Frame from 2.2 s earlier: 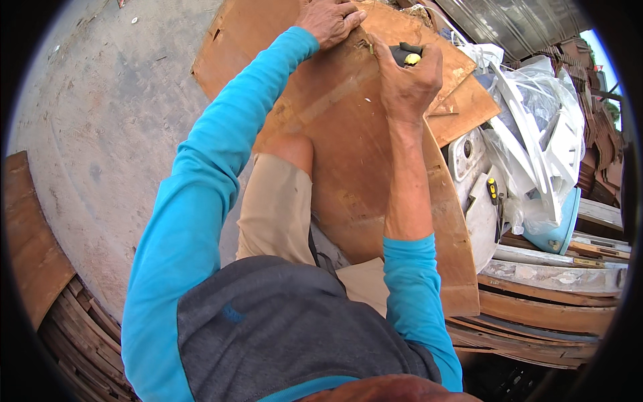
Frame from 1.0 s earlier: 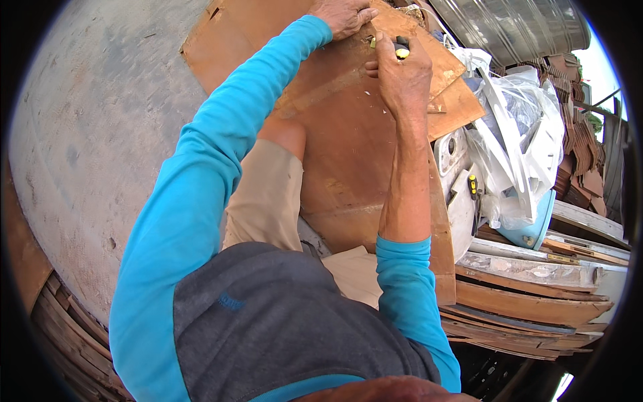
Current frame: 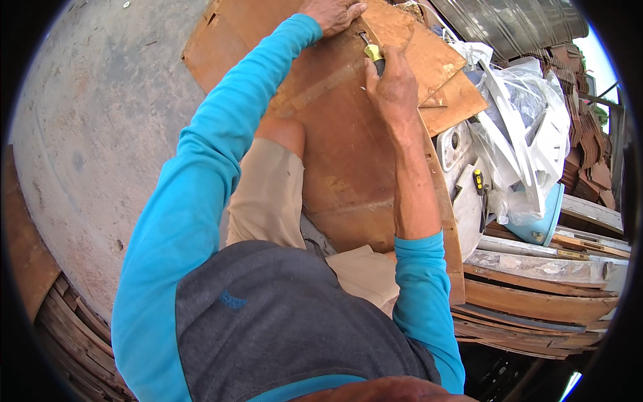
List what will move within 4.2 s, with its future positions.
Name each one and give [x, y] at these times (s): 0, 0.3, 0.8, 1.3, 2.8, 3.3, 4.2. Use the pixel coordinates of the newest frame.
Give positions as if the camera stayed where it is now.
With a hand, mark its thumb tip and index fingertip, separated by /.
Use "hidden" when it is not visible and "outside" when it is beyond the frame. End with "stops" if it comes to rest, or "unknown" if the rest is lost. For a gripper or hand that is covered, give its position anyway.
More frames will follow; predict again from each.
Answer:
black and lime-green handled prying tool: [375, 55] [380, 54] [390, 59] [361, 62] [332, 53] [327, 44] [333, 47]
left hand: [361, 9]/[357, 7] [362, 6]/outside [357, 34]/[355, 28] [353, 60]/[353, 63] [336, 60]/[327, 49] [328, 51]/[324, 41] [333, 46]/[327, 49]
right hand: [366, 64]/[381, 53] [374, 62]/[386, 52] [386, 65]/[401, 60] [362, 64]/[359, 71] [394, 77]/[408, 78] [392, 76]/[407, 76] [389, 75]/[407, 77]

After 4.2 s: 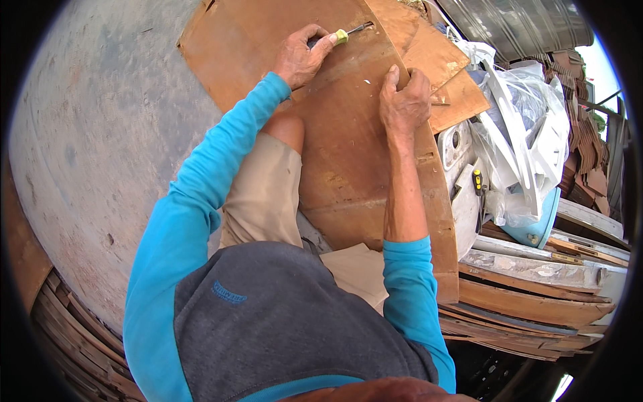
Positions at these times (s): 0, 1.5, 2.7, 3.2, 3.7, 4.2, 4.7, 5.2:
black and lime-green handled prying tool: [335, 38] [333, 43] [330, 44] [322, 53] [326, 44] [328, 47] [336, 53] [343, 52]
left hand: [335, 37]/[328, 40] [333, 56]/[329, 41] [315, 29]/[324, 52] [322, 63]/[317, 39] [319, 53]/[316, 40] [313, 49]/[316, 46] [331, 66]/[327, 54] [343, 68]/[333, 54]
right hand: [393, 70]/[410, 72] [392, 73]/[408, 76] [342, 72]/[341, 47] [336, 55]/[333, 44] [414, 82]/[418, 78] [415, 79]/[414, 84] [418, 80]/[420, 85] [420, 80]/[425, 86]

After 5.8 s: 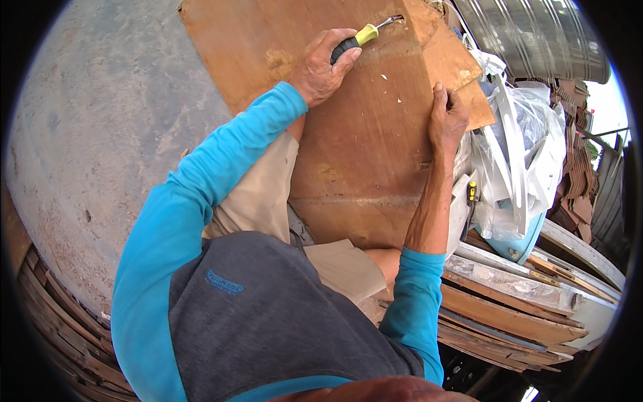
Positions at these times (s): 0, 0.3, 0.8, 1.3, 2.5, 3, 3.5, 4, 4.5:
left hand: [358, 54]/[355, 35] [360, 52]/[357, 34] [367, 58]/[365, 38] [369, 63]/[367, 40] [373, 38]/[358, 25] [362, 44]/[346, 22] [364, 33]/[348, 38] [357, 41]/[338, 32] [291, 47]/[285, 42]
right hand: [439, 86]/[438, 92] [439, 86]/[437, 93] [445, 88]/[440, 96] [445, 87]/[441, 99] [439, 89]/[436, 97] [409, 23]/[414, 15] [410, 27]/[415, 14] [414, 28]/[416, 15] [289, 202]/[294, 200]

